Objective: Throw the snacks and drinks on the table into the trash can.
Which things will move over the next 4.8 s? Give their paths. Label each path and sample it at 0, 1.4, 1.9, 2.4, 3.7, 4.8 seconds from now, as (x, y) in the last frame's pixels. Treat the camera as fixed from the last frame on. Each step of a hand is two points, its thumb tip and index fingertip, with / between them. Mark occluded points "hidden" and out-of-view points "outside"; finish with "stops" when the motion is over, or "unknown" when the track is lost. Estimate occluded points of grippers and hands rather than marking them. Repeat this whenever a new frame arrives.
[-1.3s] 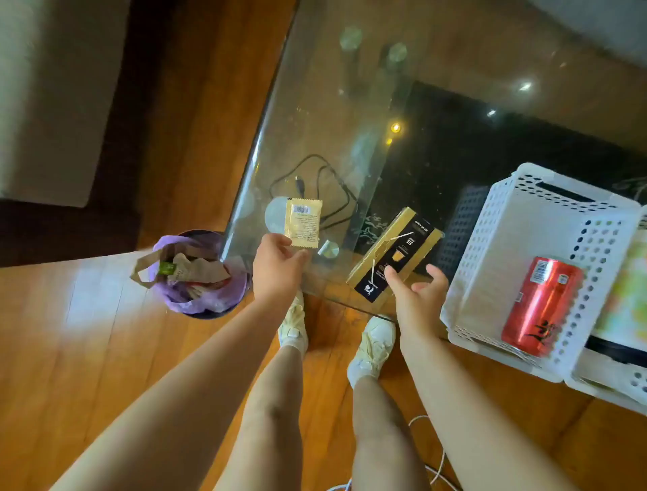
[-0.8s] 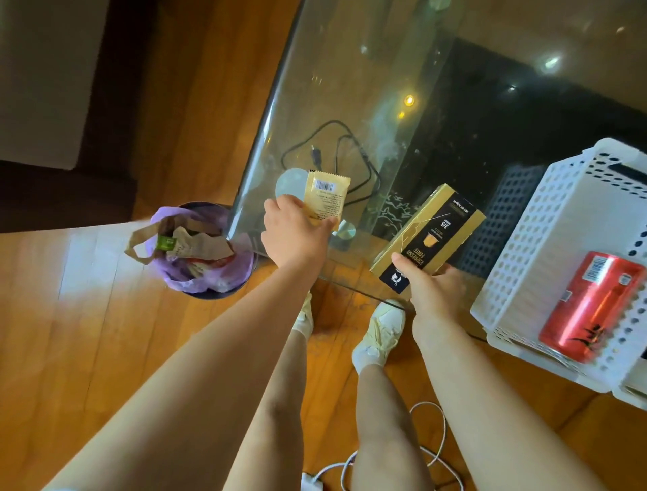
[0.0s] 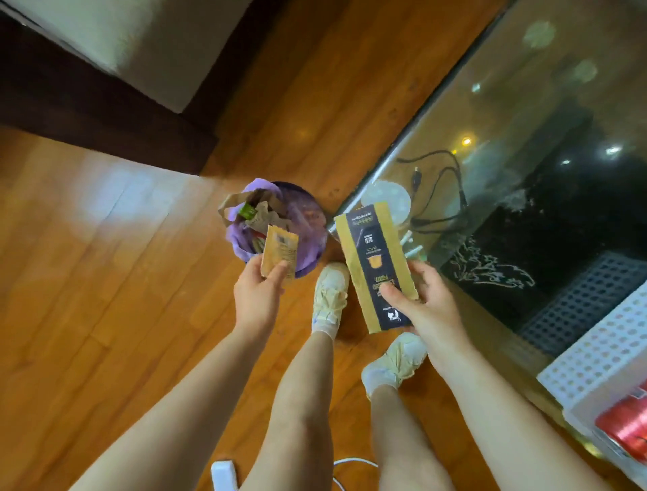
gold and black coffee box: (376, 266) (303, 245) (303, 245) (303, 245) (303, 245) hidden
red soda can: (627, 423) (627, 423) (627, 423) outside (224, 296) (260, 242)
colorful cup with black lid: outside outside outside outside (325, 267) (295, 225)
left hand: (283, 260)/(283, 254) (492, 309)/(512, 307) outside/(638, 372) outside/(630, 388) (221, 300)/(226, 302) (241, 255)/(249, 255)
right hand: (378, 286)/(397, 260) (604, 364)/(601, 348) outside outside (321, 297)/(352, 279) (307, 240)/(334, 232)

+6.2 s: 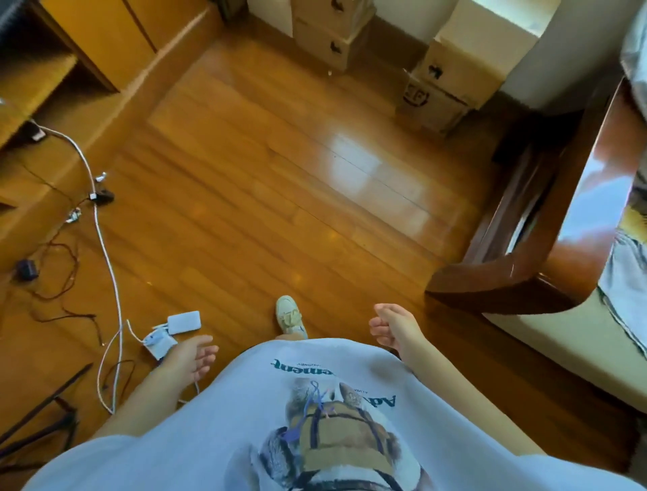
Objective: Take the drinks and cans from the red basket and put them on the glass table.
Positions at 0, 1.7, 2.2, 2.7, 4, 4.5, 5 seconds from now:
clear jar with green lid: hidden outside outside outside outside outside (117, 0)
left hand: (214, 340)/(216, 343) (90, 26)/(97, 32) outside outside outside outside outside
right hand: (377, 308)/(373, 310) outside outside outside outside outside outside/(149, 14)

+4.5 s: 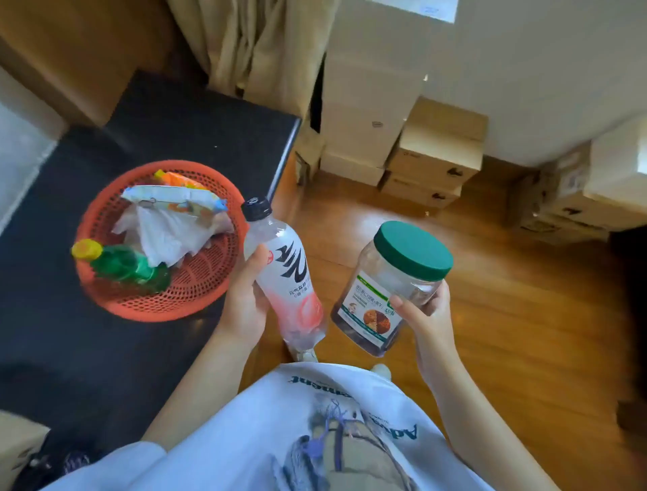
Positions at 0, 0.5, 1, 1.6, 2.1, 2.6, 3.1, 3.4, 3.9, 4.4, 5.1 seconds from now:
white and pink drink bottle with black cap: (284, 275) outside outside outside outside outside outside outside outside outside outside
clear jar with green lid: (391, 288) outside outside outside outside outside outside outside outside outside outside
left hand: (283, 249)/(282, 229) outside/(639, 490) outside outside outside outside outside outside outside outside outside
right hand: (390, 300)/(414, 262) outside outside outside outside outside outside outside outside outside outside

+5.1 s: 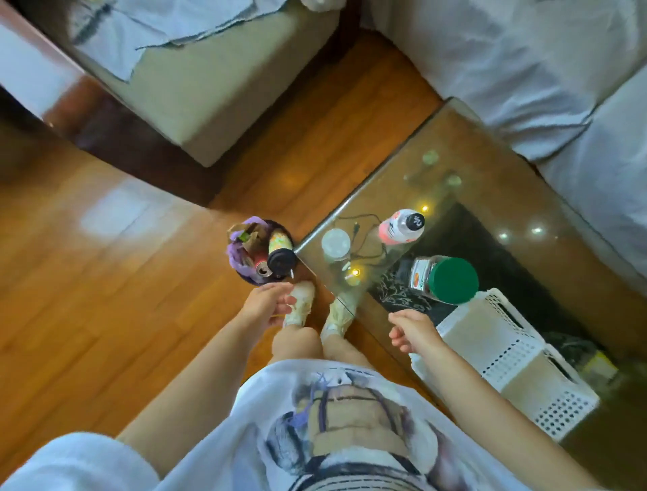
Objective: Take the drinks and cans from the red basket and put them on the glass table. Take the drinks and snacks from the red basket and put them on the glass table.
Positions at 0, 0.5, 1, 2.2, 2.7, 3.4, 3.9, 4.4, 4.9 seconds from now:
left hand: (290, 288)/(294, 289) (115, 479)/(114, 481) outside outside outside outside outside outside outside
right hand: (390, 317)/(388, 322) (204, 322)/(206, 331) (63, 397)/(73, 393) outside outside outside outside outside outside

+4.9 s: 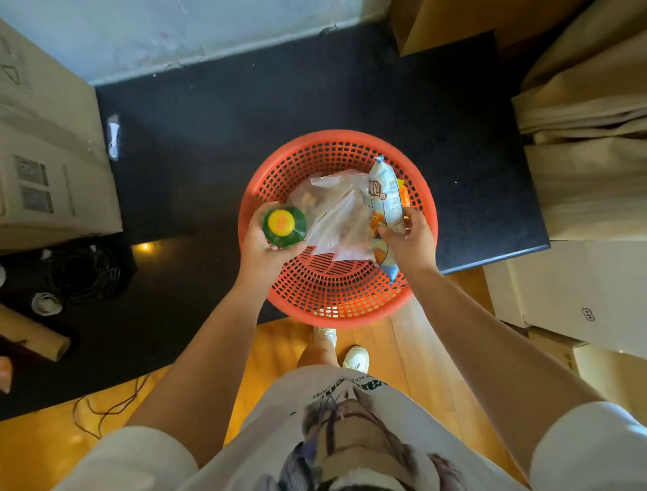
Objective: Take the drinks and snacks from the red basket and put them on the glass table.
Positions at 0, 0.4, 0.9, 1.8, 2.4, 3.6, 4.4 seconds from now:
green soda bottle with yellow cap: (284, 226) (272, 237) outside outside outside outside outside
light blue snack bag: (385, 217) (467, 307) outside outside outside outside outside
left hand: (305, 248)/(282, 208) (302, 271)/(291, 231) outside outside outside outside outside
right hand: (380, 227)/(396, 210) (454, 318)/(447, 293) outside outside outside outside outside

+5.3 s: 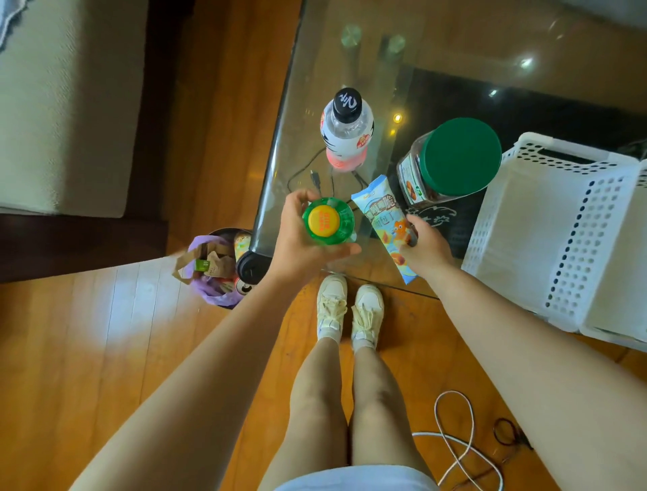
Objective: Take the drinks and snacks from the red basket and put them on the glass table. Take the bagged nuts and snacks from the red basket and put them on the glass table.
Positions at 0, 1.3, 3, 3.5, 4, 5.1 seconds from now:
green soda bottle with yellow cap: (328, 221) outside hidden hidden hidden hidden
light blue snack bag: (388, 228) outside hidden hidden hidden hidden
left hand: (355, 250)/(319, 200) outside unknown
right hand: (398, 238)/(404, 216) outside outside unknown

